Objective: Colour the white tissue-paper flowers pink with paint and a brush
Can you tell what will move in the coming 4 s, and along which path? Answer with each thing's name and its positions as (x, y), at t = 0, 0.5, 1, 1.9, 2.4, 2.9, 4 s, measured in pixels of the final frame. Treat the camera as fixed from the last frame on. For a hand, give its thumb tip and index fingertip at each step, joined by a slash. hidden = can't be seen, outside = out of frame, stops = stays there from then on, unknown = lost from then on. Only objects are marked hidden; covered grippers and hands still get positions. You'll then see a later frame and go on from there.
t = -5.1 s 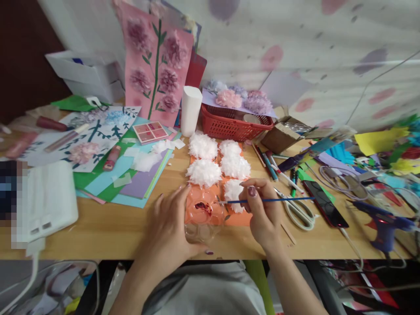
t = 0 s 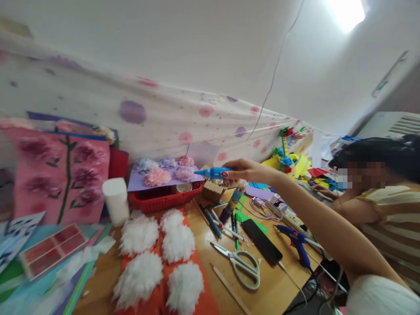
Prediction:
blue paint bottle: (218, 174) outside outside (161, 306) (158, 308) (158, 308) outside
small blue bottle cap: (199, 172) outside hidden outside outside outside outside
right hand: (220, 178)/(219, 182) outside outside (154, 289)/(166, 299) (151, 291)/(164, 301) (151, 292)/(164, 302) outside

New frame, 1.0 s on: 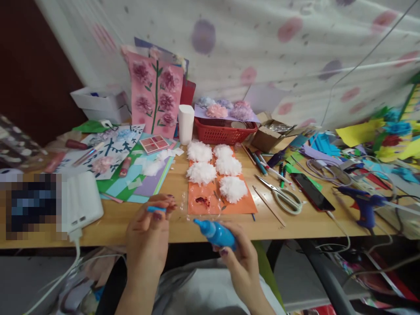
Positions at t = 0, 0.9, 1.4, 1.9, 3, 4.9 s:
blue paint bottle: (219, 234) (223, 184) (221, 184) (221, 184) (213, 226) (179, 266)
small blue bottle cap: (156, 210) (171, 205) (171, 205) (171, 205) (187, 205) (155, 242)
left hand: (164, 209)/(165, 208) (178, 204)/(178, 206) (179, 203)/(178, 206) (179, 204)/(178, 206) (189, 205)/(194, 205) (158, 237)/(173, 232)
right hand: (220, 244)/(220, 226) (218, 172)/(224, 183) (216, 173)/(222, 184) (216, 173)/(222, 184) (212, 225)/(209, 229) (170, 289)/(165, 259)

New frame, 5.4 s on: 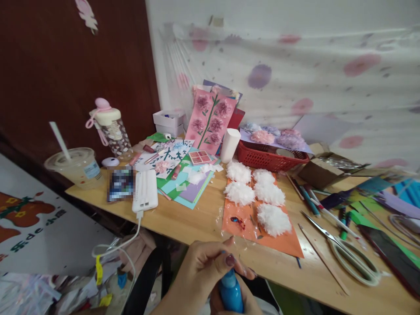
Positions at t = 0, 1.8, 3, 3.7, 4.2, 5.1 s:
blue thin paintbrush: (299, 262) (299, 262) (274, 278) (293, 224) (292, 223) (295, 211)
blue paint bottle: (231, 293) (327, 159) stops
right hand: outside/(205, 292) (326, 261)/(323, 260) (310, 297)/(304, 292) (274, 219)/(266, 217) (268, 220)/(263, 218) (272, 205)/(267, 207)

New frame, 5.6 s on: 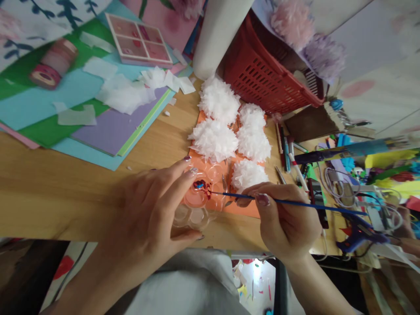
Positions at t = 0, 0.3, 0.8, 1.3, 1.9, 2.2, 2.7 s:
blue thin paintbrush: (289, 202) (286, 202) (272, 192) (260, 201) (254, 197) (266, 207) (259, 206)
right hand: (252, 197)/(250, 196) (250, 196)/(250, 197) (257, 187)/(253, 197) (260, 187)/(255, 210) (262, 186)/(251, 210) (262, 202)/(254, 204) (250, 204)/(244, 203)

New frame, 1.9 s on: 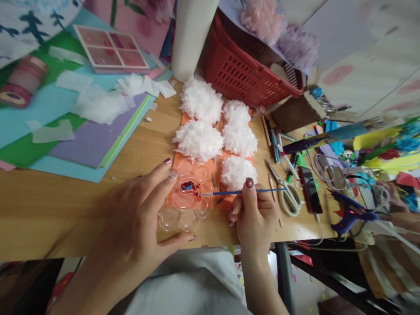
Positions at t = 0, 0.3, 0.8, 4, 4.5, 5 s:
blue thin paintbrush: (241, 192) (251, 200) (247, 200) hidden hidden (256, 215)
right hand: (247, 181)/(241, 205) (247, 196)/(240, 199) (238, 200)/(231, 199) unknown

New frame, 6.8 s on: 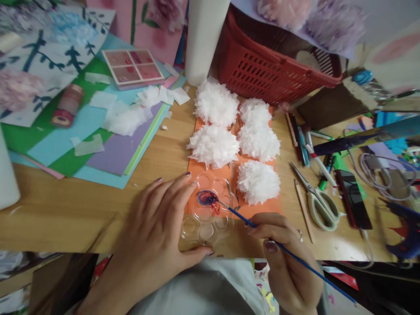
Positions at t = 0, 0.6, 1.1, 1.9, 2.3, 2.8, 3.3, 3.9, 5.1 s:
blue thin paintbrush: (281, 247) (274, 243) (276, 248) (279, 231) (266, 213) (257, 203) (259, 199) (264, 197) (263, 200)
left hand: (199, 231)/(193, 186) (205, 240)/(194, 185) (204, 242)/(194, 188) (200, 236)/(195, 190) stops
right hand: (262, 238)/(247, 238) (259, 235)/(245, 233) (260, 242)/(244, 237) (268, 226)/(249, 231) (262, 209)/(245, 216) (257, 202)/(239, 212) (256, 196)/(238, 205) (262, 192)/(248, 207) (256, 201)/(241, 208)

